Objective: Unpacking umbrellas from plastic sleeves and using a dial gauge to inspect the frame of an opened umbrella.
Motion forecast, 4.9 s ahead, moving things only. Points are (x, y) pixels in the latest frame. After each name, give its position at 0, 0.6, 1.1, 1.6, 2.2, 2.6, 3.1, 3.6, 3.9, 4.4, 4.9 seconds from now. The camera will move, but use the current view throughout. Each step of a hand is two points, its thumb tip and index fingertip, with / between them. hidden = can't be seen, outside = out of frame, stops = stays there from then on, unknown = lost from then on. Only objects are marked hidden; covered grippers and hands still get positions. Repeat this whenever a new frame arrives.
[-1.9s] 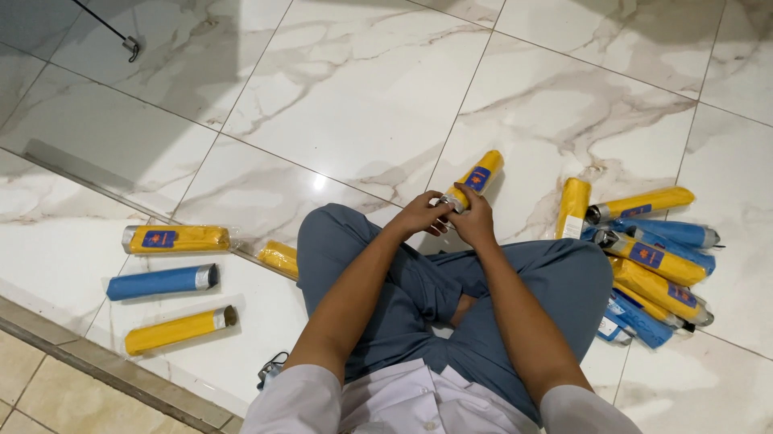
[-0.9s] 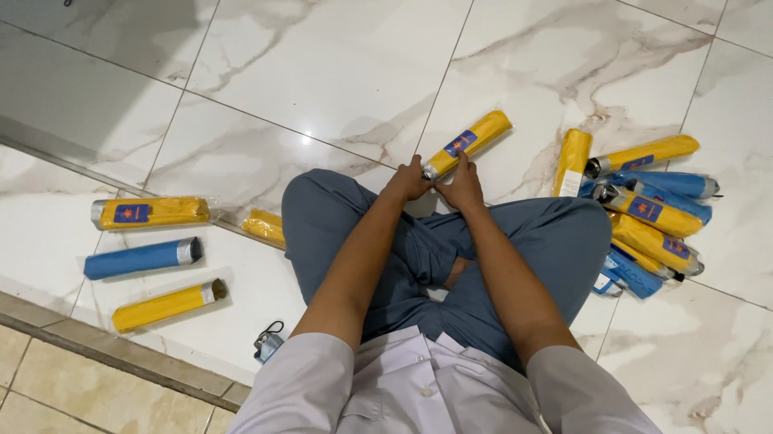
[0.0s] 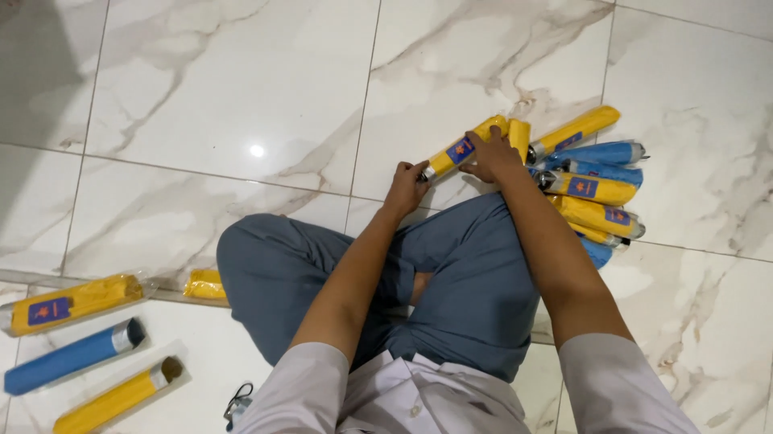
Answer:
folded yellow umbrella in sleeve: (465, 147) (497, 136) (496, 127) (496, 127) (496, 127) (496, 127) (496, 127) (496, 127) (496, 127) hidden hidden
left hand: (426, 184)/(426, 163) (461, 186)/(463, 177) (410, 182)/(413, 168) (389, 205)/(389, 189) (370, 185)/(372, 171) (369, 132)/(367, 116) (370, 71)/(368, 55) (363, 65)/(360, 46) (354, 61)/(351, 44) (336, 59)/(330, 44) (210, 77)/(194, 53)
right hand: (461, 169)/(469, 136) (488, 166)/(495, 140) (420, 188)/(417, 167) (398, 210)/(393, 191) (380, 188)/(377, 165) (378, 135)/(372, 110) (380, 74)/(374, 46) (370, 61)/(362, 35) (363, 64)/(354, 35) (341, 61)/(331, 33) (216, 72)/(186, 45)

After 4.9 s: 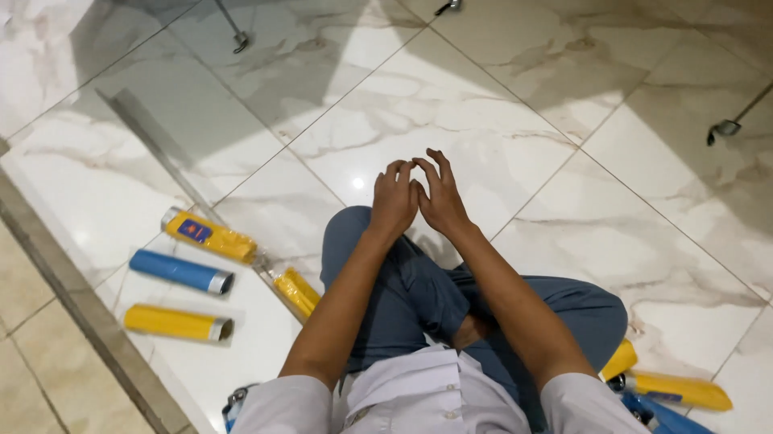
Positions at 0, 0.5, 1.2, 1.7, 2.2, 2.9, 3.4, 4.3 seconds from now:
yellow umbrella sleeve with blue logo: (209, 235) (209, 235) (209, 235) (264, 187) (267, 198) (273, 205) stops
blue umbrella sleeve: (181, 271) (181, 271) (181, 271) (258, 196) (287, 170) (301, 172) stops
plain yellow umbrella sleeve: (178, 323) (178, 323) (187, 298) (249, 218) (270, 195) (296, 202) stops
left hand: (412, 182)/(413, 164) (208, 297)/(179, 294) (192, 290)/(152, 293) (253, 225)/(226, 211) (272, 191)/(241, 184) (360, 183)/(360, 169) (535, 170)/(537, 154) outside
right hand: (419, 183)/(414, 159) (249, 285)/(230, 251) (233, 268)/(225, 234) (263, 232)/(259, 211) (285, 215)/(273, 191) (362, 198)/(359, 175) (529, 183)/(540, 160) outside

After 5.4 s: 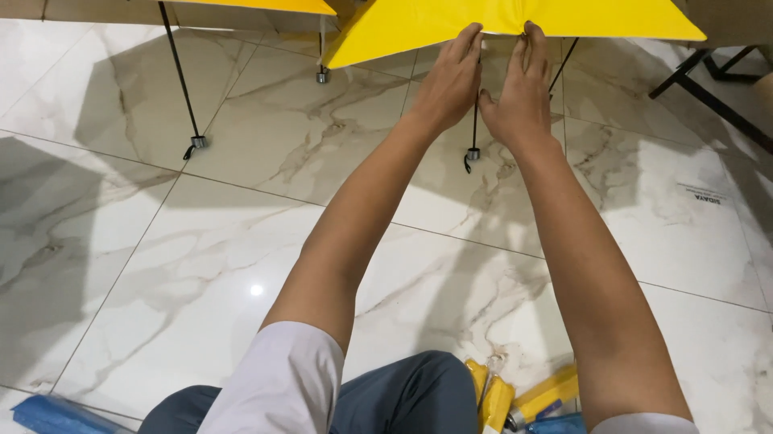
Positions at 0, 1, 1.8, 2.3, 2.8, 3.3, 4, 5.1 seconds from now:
yellow umbrella with silver lining: (507, 24) (539, 63) (548, 53) (504, 146) (368, 225) (343, 211) (345, 213) (301, 218)
left hand: (473, 67)/(481, 32) (595, 126)/(683, 73) (568, 203)/(647, 176) (460, 281)/(487, 231) (442, 319)/(427, 317) (398, 347)/(392, 348) (388, 371)/(385, 382) (329, 311)/(321, 322)
right hand: (482, 87)/(525, 34) (443, 238)/(488, 230) (417, 272)/(434, 250) (469, 350)/(445, 340) (533, 383)/(471, 335) (342, 237)/(350, 217) (340, 232)/(343, 209) (306, 246)/(314, 240)

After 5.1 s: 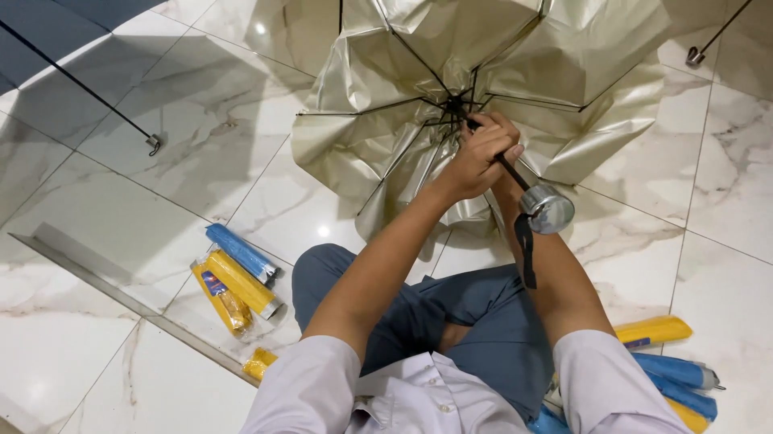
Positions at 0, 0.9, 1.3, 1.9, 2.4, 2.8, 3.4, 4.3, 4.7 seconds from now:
yellow umbrella with silver lining: (459, 111) (481, 130) (460, 131) (462, 158) (454, 174) (453, 163) (437, 169) (436, 157) (439, 153)
left hand: (522, 149)/(504, 164) (482, 138)/(479, 145) (465, 135)/(473, 128) (427, 185)/(427, 175) (401, 227)/(412, 204) (432, 193)/(428, 192) (438, 176)/(435, 178) (440, 170)/(444, 157) (442, 170)/(446, 155)
right hand: (485, 116)/(491, 113) (467, 130)/(476, 120) (451, 133)/(455, 134) (473, 145)/(478, 135) (473, 157)/(475, 152) (465, 158)/(465, 150) (439, 166)/(435, 155) (453, 165)/(499, 125) (448, 140)/(458, 119)

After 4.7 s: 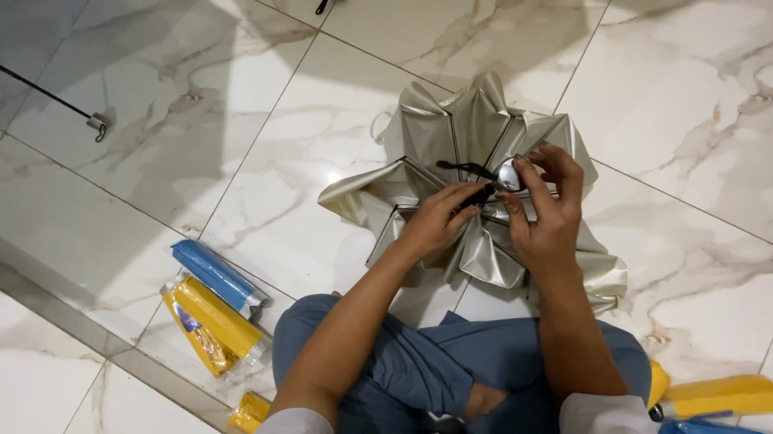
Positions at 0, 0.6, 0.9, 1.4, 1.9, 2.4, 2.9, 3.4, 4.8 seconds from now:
yellow umbrella with silver lining: (477, 193) (478, 195) (483, 198) (510, 186) (503, 189) (499, 196) (506, 195) (498, 196) (508, 190)
left hand: (478, 208)/(486, 183) (473, 199)/(467, 213) (469, 224)/(468, 226) (424, 201)/(427, 201) (425, 185)/(426, 173) (456, 219)/(479, 193) (464, 221)/(475, 212) (421, 208)/(423, 195) (395, 172)/(379, 149)
right hand: (496, 186)/(518, 155) (468, 217)/(488, 179) (480, 195)/(488, 183) (529, 166)/(520, 174) (506, 180)/(505, 177) (486, 189)/(488, 166) (498, 187)/(490, 179) (499, 187)/(496, 195) (522, 176)/(519, 184)

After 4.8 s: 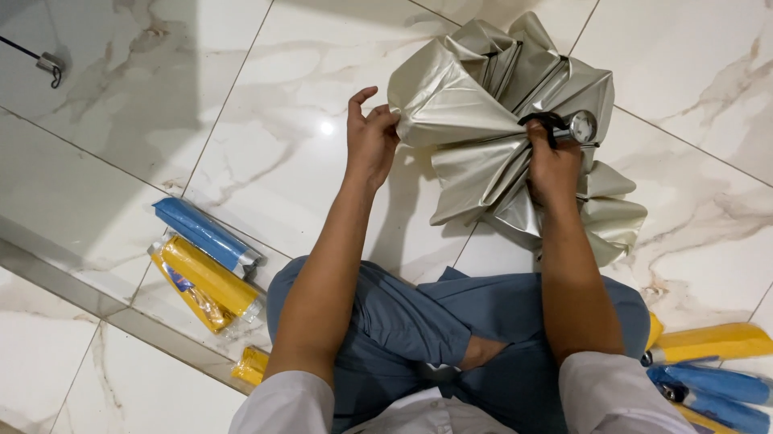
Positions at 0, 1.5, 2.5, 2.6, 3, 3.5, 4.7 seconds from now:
yellow umbrella with silver lining: (519, 139) (505, 141) (515, 146) (514, 147) (528, 142) (529, 139) (506, 152)
left hand: (394, 119)/(375, 92) (440, 133)/(446, 107) (477, 206)/(475, 169) (479, 207)/(476, 173) (483, 204)/(457, 188) (475, 168)/(472, 165) (427, 161)/(432, 155)
right hand: (537, 123)/(532, 131) (488, 140)/(485, 126) (509, 134)/(508, 123) (501, 132)/(504, 124) (539, 125)/(539, 114) (543, 119)/(537, 121) (508, 146)/(499, 142)

